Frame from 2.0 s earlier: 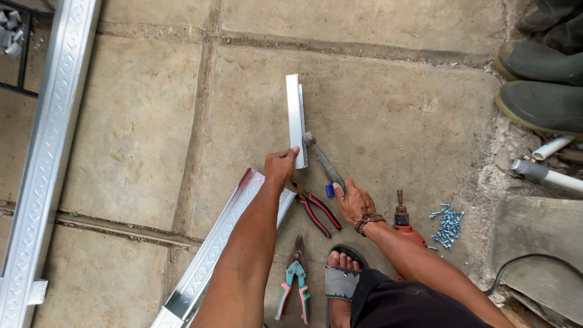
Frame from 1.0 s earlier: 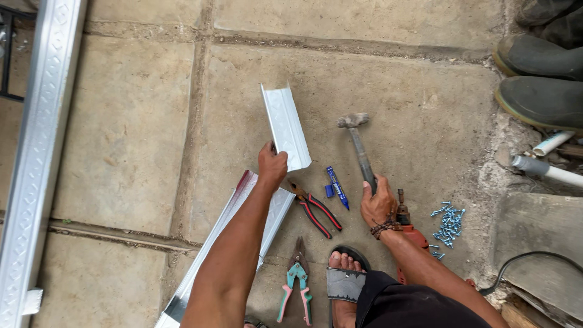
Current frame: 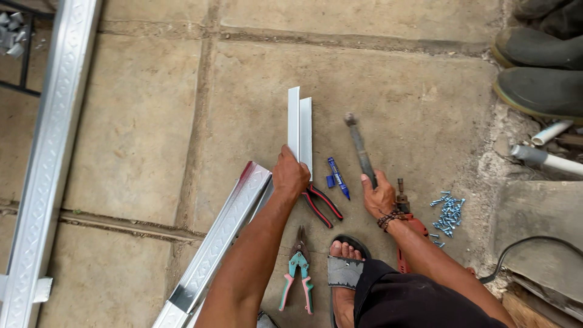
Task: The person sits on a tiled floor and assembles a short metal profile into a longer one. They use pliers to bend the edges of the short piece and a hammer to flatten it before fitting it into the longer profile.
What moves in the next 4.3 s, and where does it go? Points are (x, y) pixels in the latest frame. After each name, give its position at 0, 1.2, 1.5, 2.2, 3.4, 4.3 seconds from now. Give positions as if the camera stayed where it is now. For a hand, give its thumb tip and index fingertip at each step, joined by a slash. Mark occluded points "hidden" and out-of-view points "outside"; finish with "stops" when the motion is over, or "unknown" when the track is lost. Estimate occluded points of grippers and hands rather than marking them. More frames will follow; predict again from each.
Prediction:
short silver metal profile: (300, 134) (312, 127) (312, 126) (313, 125) (294, 180) (280, 217)
hammer with gray handle: (362, 153) (343, 134) (338, 135) (338, 134) (365, 154) (364, 163)
left hand: (302, 162)/(287, 147) (320, 168)/(295, 137) (318, 164)/(294, 137) (321, 161)/(294, 135) (285, 214)/(286, 191) (292, 266)/(264, 241)
right hand: (360, 171)/(368, 166) (345, 157)/(348, 148) (342, 149)/(345, 142) (343, 147)/(347, 140) (360, 181)/(375, 162) (271, 231)/(277, 229)

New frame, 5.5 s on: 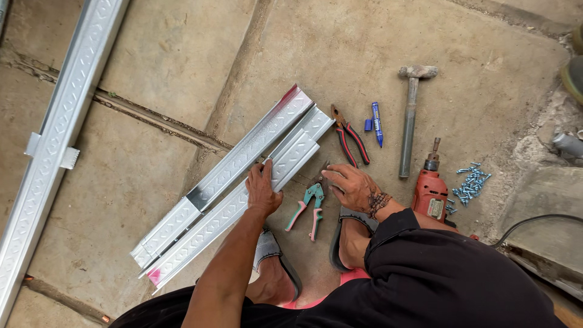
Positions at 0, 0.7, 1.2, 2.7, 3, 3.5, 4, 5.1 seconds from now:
short silver metal profile: (285, 162) (283, 162) (281, 170) (289, 159) (288, 161) (287, 163) (288, 163) (278, 201)
left hand: (280, 194)/(269, 161) (275, 196)/(246, 175) (277, 200)/(253, 178) (289, 185)/(271, 157) (290, 187)/(271, 159) (286, 179)/(274, 162) (291, 184)/(273, 162) (285, 221)/(270, 194)
right hand: (333, 189)/(323, 172) (326, 168)/(318, 143) (315, 162)/(293, 137) (324, 148)/(318, 143) (324, 146)/(318, 143) (325, 147)/(321, 142) (326, 145)/(323, 139) (325, 146)/(319, 137)

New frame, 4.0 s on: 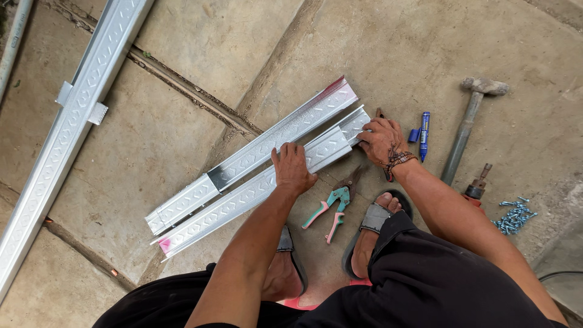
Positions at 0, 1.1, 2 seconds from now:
short silver metal profile: (316, 155) (300, 192) (306, 188)
left hand: (316, 178)/(301, 150) (303, 213)/(293, 183) (313, 207)/(297, 179)

